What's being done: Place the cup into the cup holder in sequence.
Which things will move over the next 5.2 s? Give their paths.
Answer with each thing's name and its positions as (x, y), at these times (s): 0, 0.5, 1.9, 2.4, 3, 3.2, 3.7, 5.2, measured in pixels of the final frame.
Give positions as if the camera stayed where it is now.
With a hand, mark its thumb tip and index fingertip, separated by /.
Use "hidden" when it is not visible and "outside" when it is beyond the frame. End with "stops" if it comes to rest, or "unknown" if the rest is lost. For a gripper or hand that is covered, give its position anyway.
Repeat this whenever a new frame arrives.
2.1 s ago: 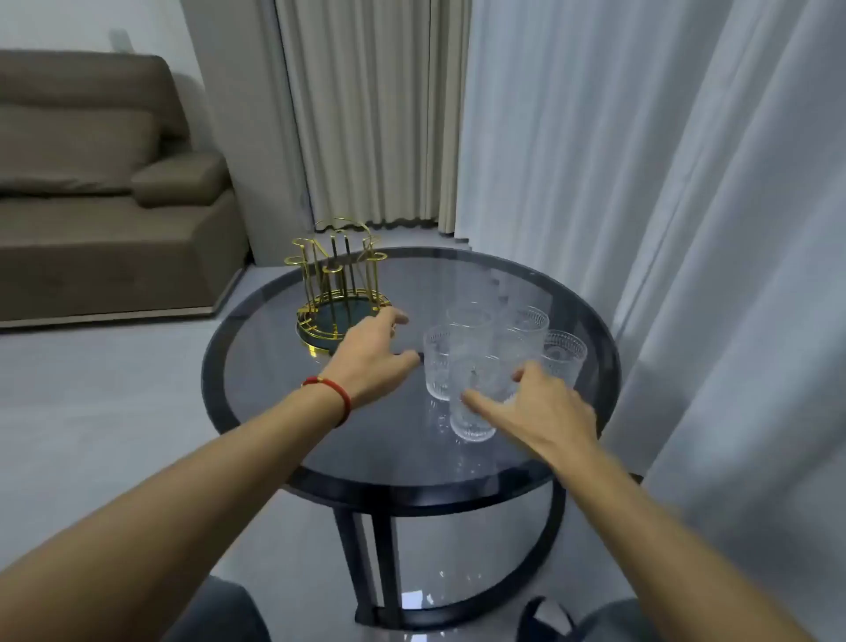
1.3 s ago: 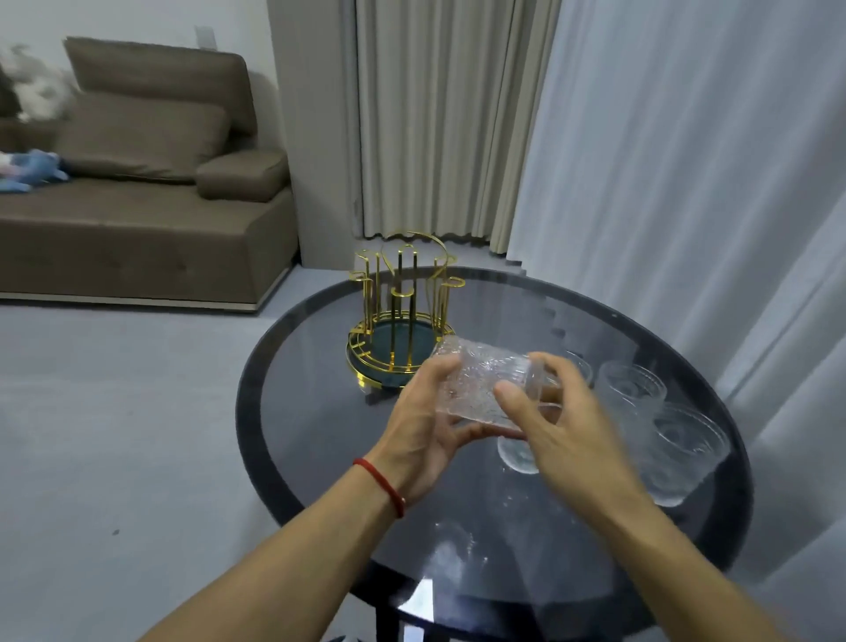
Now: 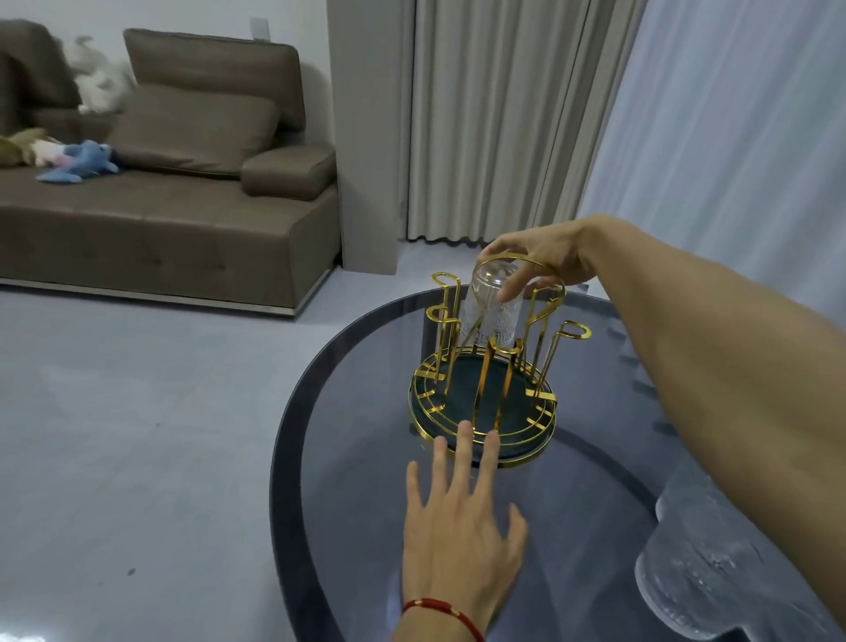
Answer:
clear ribbed glass cup: (693, 577) (693, 577) (665, 567) (694, 410) (458, 210) (444, 252) (440, 310) (441, 310)
left hand: (521, 499)/(493, 424) (509, 499)/(488, 424) (686, 567)/(609, 484) (495, 485)/(482, 441) (500, 487)/(479, 415) (499, 484)/(481, 415) (489, 488)/(482, 421) (690, 617)/(703, 602)
right hand: (504, 302)/(479, 266) (594, 255)/(582, 229) outside/(704, 490) (747, 396)/(761, 382) (452, 180)/(485, 149) (423, 222)/(453, 189) (430, 305)/(432, 256) outside

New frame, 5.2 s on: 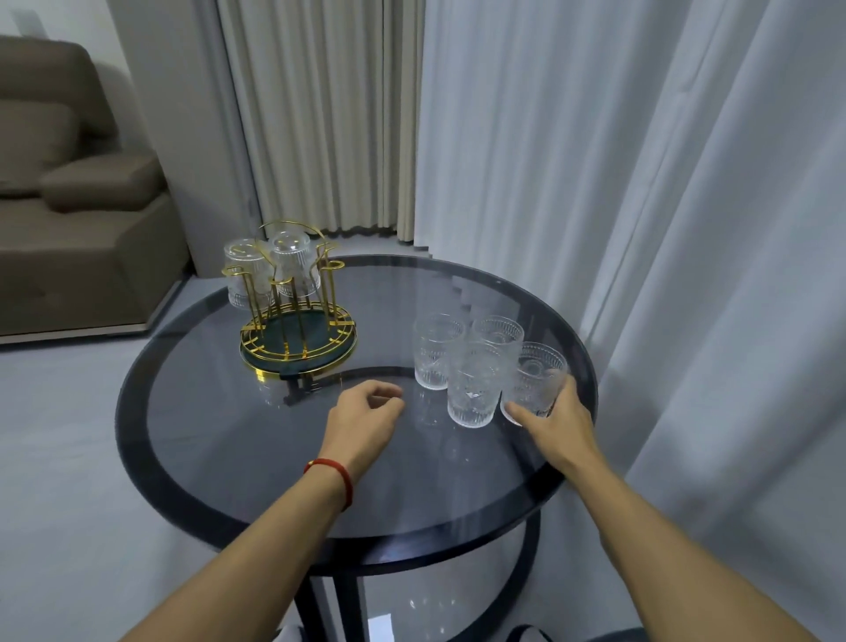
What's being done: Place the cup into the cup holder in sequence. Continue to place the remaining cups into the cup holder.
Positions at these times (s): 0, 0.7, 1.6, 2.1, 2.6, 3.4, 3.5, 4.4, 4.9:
clear ribbed glass cup: (534, 383) (369, 351) (336, 211) (330, 252) (324, 267) stops
clear ribbed glass cup: (475, 387) (475, 387) (475, 387) (475, 387) (475, 387) (479, 384) (478, 384) (334, 300) (239, 247)
left hand: (395, 401)/(402, 392) (358, 334)/(371, 332) (326, 384)/(305, 346) (324, 386)/(306, 346) (322, 387)/(306, 348) (351, 400)/(328, 352) (374, 394)/(353, 346) (289, 354)/(310, 355) (328, 389)/(307, 351)
right hand: (506, 404)/(548, 376) (377, 369)/(403, 321) (333, 189)/(365, 179) (326, 252)/(336, 222) (332, 263)/(331, 236) (446, 392)/(499, 369) (446, 392)/(494, 371) (327, 287)/(355, 251) (214, 228)/(248, 191)

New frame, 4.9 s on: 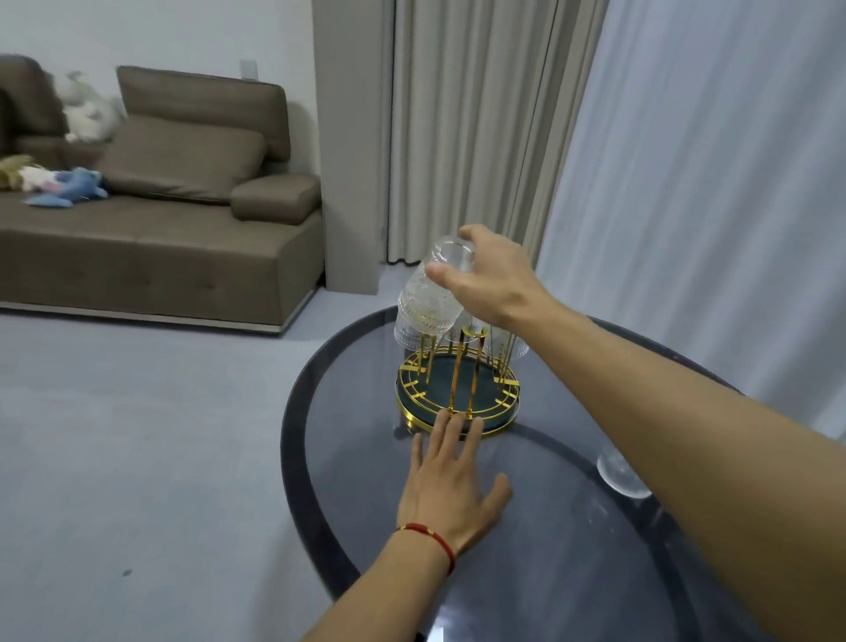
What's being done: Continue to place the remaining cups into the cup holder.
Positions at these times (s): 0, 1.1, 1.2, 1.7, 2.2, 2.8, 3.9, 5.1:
clear ribbed glass cup: (435, 287) (419, 345) stops
clear ribbed glass cup: (723, 459) (723, 459) (723, 459) (723, 459) (720, 470) (622, 484) (523, 328) (529, 369)
clear ribbed glass cup: (624, 471) (624, 471) (624, 471) (624, 471) (624, 471) (624, 471) (624, 471) (644, 446)
left hand: (502, 469)/(476, 411) (501, 471)/(482, 419) (499, 473)/(480, 423) (563, 490)/(554, 434) (620, 524)/(609, 463) (645, 457)/(562, 423) (501, 458)/(469, 408) (563, 489)/(544, 423)
right hand: (428, 268)/(459, 230) (414, 324)/(440, 304) (435, 333)/(450, 308) (722, 512)/(764, 504) (685, 479)/(733, 476) (595, 535)/(621, 439) (511, 302)/(547, 275) (605, 451)/(671, 434)

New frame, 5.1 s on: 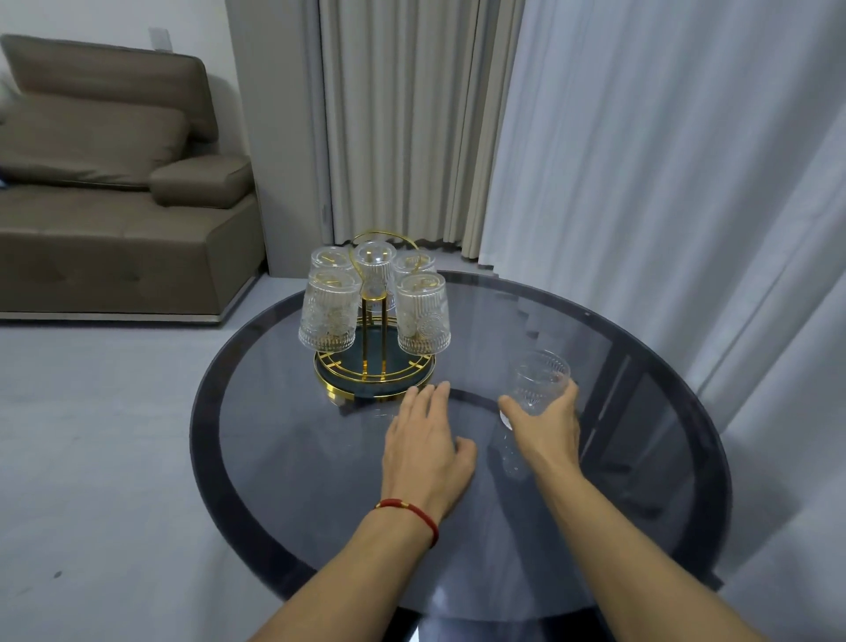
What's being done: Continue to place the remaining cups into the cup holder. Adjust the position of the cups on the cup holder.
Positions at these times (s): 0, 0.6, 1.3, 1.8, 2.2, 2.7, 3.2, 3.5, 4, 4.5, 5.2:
clear ribbed glass cup: (534, 388) (461, 406) (402, 301) (370, 310) (370, 330) stops
left hand: (457, 432)/(442, 376) (466, 391)/(431, 372) (379, 428)/(376, 374) (390, 426)/(385, 371) stops
right hand: (500, 396)/(560, 376) (446, 440)/(478, 365) (394, 295)/(428, 247) (349, 291)/(367, 251) (345, 306)/(362, 275) (425, 295)/(441, 264) (418, 293)/(434, 262) (421, 294)/(427, 278) (431, 303)/(428, 283) (432, 270)/(435, 242) (426, 227)/(416, 261)

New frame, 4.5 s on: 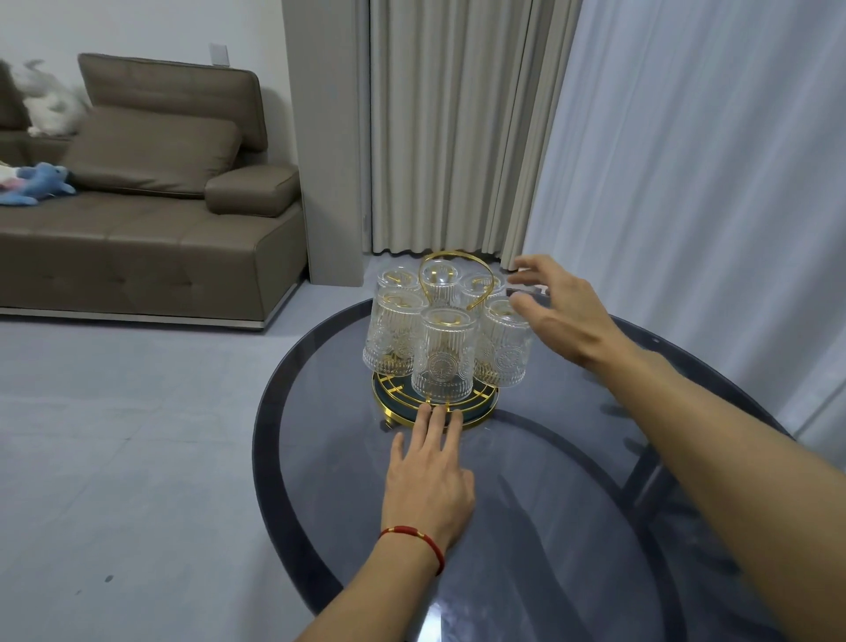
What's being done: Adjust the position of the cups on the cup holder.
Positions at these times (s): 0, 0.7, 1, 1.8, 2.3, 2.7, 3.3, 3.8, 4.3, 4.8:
clear ribbed glass cup: (439, 282) (439, 282) (439, 282) (439, 282) (435, 279) (433, 278) (405, 265) stops
clear ribbed glass cup: (481, 287) (489, 285) (487, 283) (453, 272) stops
right hand: (512, 296)/(513, 265) (503, 248)/(485, 282) (504, 246)/(487, 285) (466, 211)/(444, 265) (439, 200)/(434, 274) (441, 203)/(445, 250) (439, 200)/(433, 253) (386, 230)/(412, 281) (392, 223)/(406, 272) (395, 215)/(407, 269)

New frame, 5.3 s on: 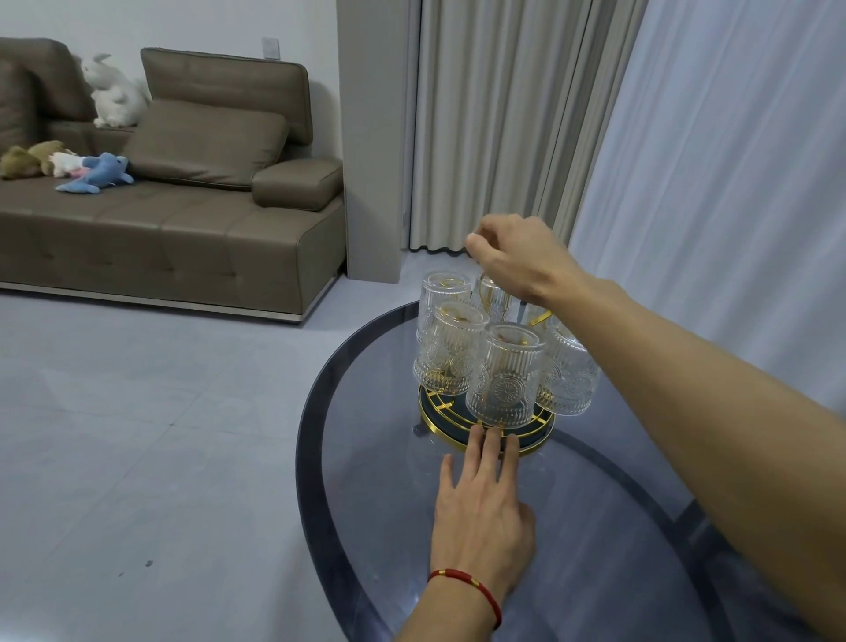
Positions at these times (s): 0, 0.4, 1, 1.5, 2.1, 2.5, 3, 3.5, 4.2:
clear ribbed glass cup: (567, 371) (567, 371) (567, 371) (567, 371) (567, 371) (567, 371) (567, 371) (567, 371) (597, 374)
right hand: (473, 230)/(479, 254) (439, 316)/(479, 303) (423, 329)/(474, 331) (427, 338)/(466, 320) (474, 362)/(498, 322) (481, 381)/(493, 318) (479, 381)/(488, 309) (492, 366)/(494, 306) (559, 356)/(587, 303)

